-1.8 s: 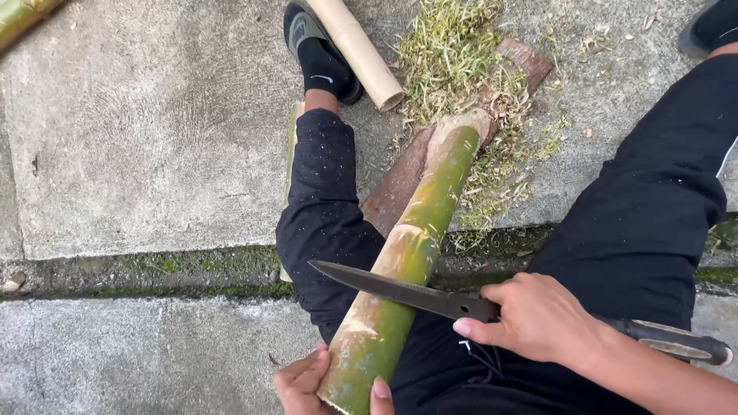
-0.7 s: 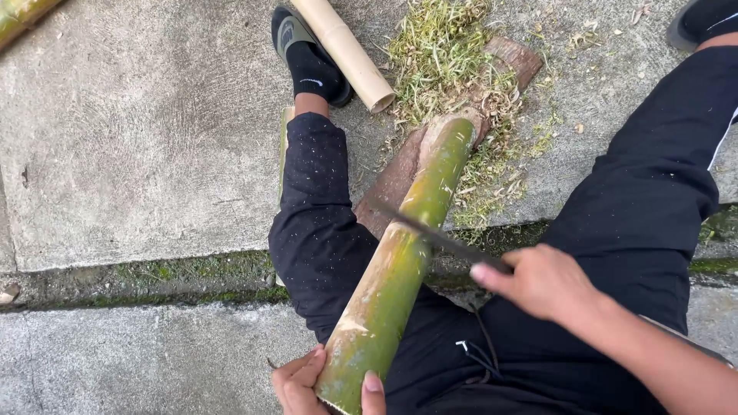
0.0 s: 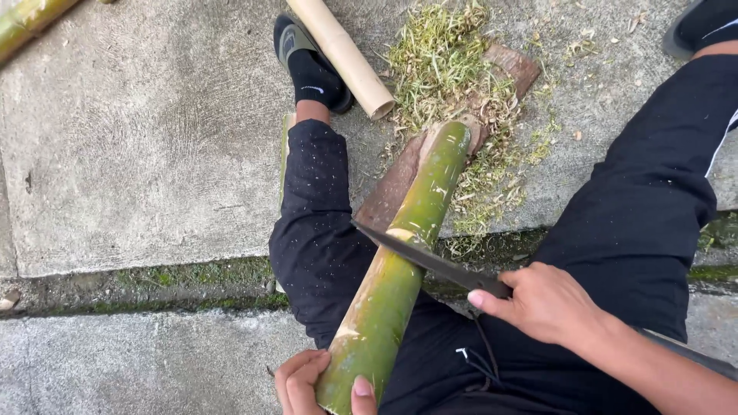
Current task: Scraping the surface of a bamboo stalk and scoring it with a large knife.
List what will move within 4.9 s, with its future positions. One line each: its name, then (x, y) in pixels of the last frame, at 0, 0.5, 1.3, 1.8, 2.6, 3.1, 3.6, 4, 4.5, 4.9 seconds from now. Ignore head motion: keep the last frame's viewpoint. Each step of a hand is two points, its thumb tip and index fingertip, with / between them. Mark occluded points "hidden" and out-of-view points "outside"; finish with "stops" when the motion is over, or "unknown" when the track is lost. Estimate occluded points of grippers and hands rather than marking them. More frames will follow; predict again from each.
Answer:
large dark-bladed knife: (482, 284) (481, 274) (489, 270) (486, 269) (475, 298) (472, 292) (468, 302) (488, 278) (486, 280) (486, 271)
left hand: (356, 367)/(322, 359) (356, 368)/(322, 359) (364, 364)/(315, 351) (362, 363)/(314, 350) (377, 373)/(316, 348) (379, 369)/(317, 351) (380, 371)/(318, 352) (381, 373)/(321, 354) (375, 368)/(319, 355) (370, 363)/(318, 353)
right hand: (472, 298)/(514, 308) (470, 293)/(507, 302) (475, 290)/(508, 292) (472, 284)/(505, 290) (468, 311)/(507, 311) (464, 306)/(506, 308) (464, 304)/(503, 304) (479, 290)/(517, 297) (476, 292)/(517, 303) (476, 286)/(513, 296)

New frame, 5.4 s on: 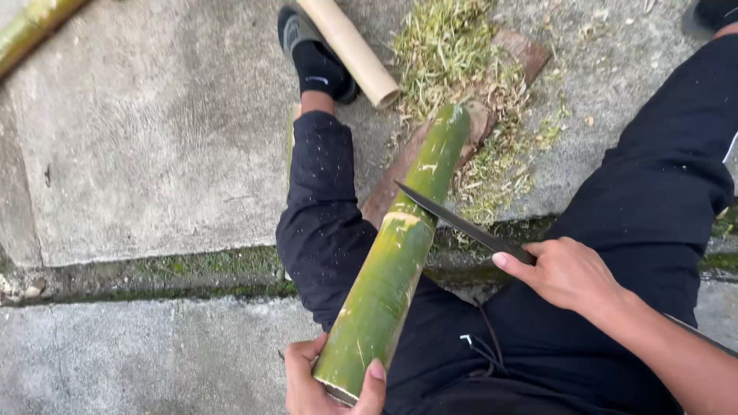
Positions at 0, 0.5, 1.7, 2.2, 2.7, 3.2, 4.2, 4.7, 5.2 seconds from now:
thick green bamboo section: (397, 247) (395, 268) (398, 260) (398, 261) (396, 260) (396, 263) (395, 259) (397, 264) (397, 256)
large dark-bladed knife: (503, 248) (486, 288) (482, 306) (480, 305) (485, 298) (484, 300) (497, 283) (497, 289) (495, 277)
left hand: (372, 369)/(322, 356) (367, 368)/(323, 355) (366, 372)/(323, 353) (367, 370)/(325, 352) (361, 372)/(324, 356) (358, 374)/(322, 358) (354, 374)/(322, 360) (354, 376)/(323, 360) (358, 379)/(325, 363)
right hand: (498, 265)/(532, 276) (478, 302)/(518, 315) (480, 314)/(516, 316) (476, 305)/(515, 309) (481, 307)/(517, 310) (478, 302)/(518, 307) (489, 299)/(528, 305) (486, 303)/(523, 312) (483, 303)/(517, 306)

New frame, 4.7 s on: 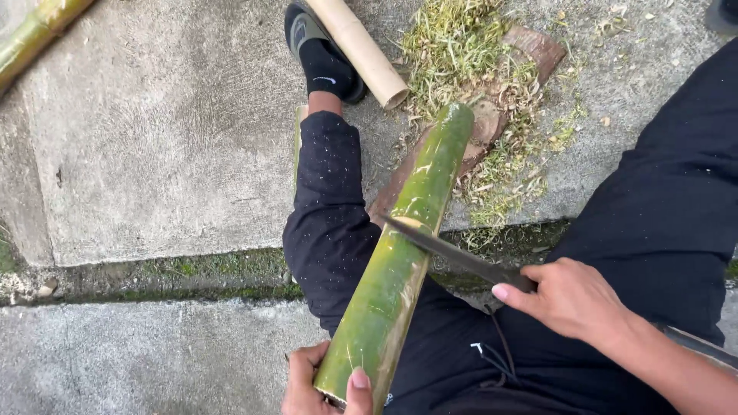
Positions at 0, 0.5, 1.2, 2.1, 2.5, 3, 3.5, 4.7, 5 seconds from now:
large dark-bladed knife: (504, 277) (503, 265) (504, 277) (504, 248) (501, 272) (510, 242) (500, 263) (495, 264) (502, 250)
left hand: (355, 362)/(326, 345) (359, 365)/(327, 347) (352, 361)/(324, 345) (350, 364)/(323, 350) (346, 357)/(327, 345) (346, 363)/(327, 347) (341, 357)/(327, 343) stops
right hand: (492, 292)/(530, 301) (489, 291)/(524, 295) (493, 287)/(530, 296) (496, 265)/(535, 283) (493, 289)/(526, 294) (493, 270)/(535, 287) (489, 285)/(522, 291) (485, 278)/(526, 289) (490, 271)/(524, 280)

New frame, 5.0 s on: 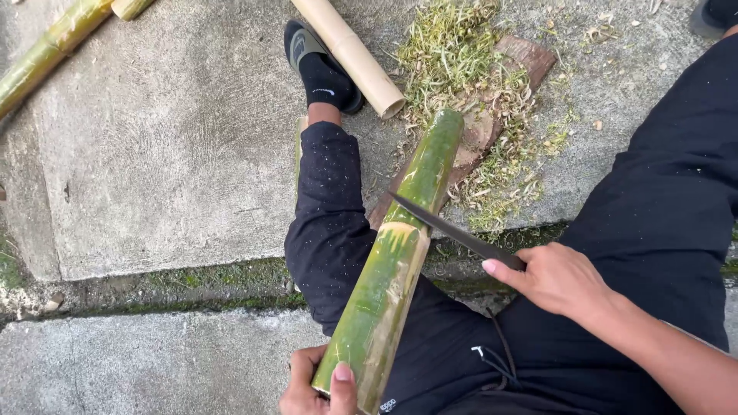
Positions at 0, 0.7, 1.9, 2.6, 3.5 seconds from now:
large dark-bladed knife: (498, 255) (481, 296) (491, 275) (494, 289) (492, 276)
left hand: (341, 362)/(330, 350) (332, 359)/(327, 351) (325, 360)/(326, 358) (322, 359)/(328, 356) (335, 357)/(331, 351)
right hand: (487, 276)/(521, 284) (475, 311)/(516, 312) (482, 293)/(522, 303) (486, 297)/(524, 304) (484, 291)/(523, 305)

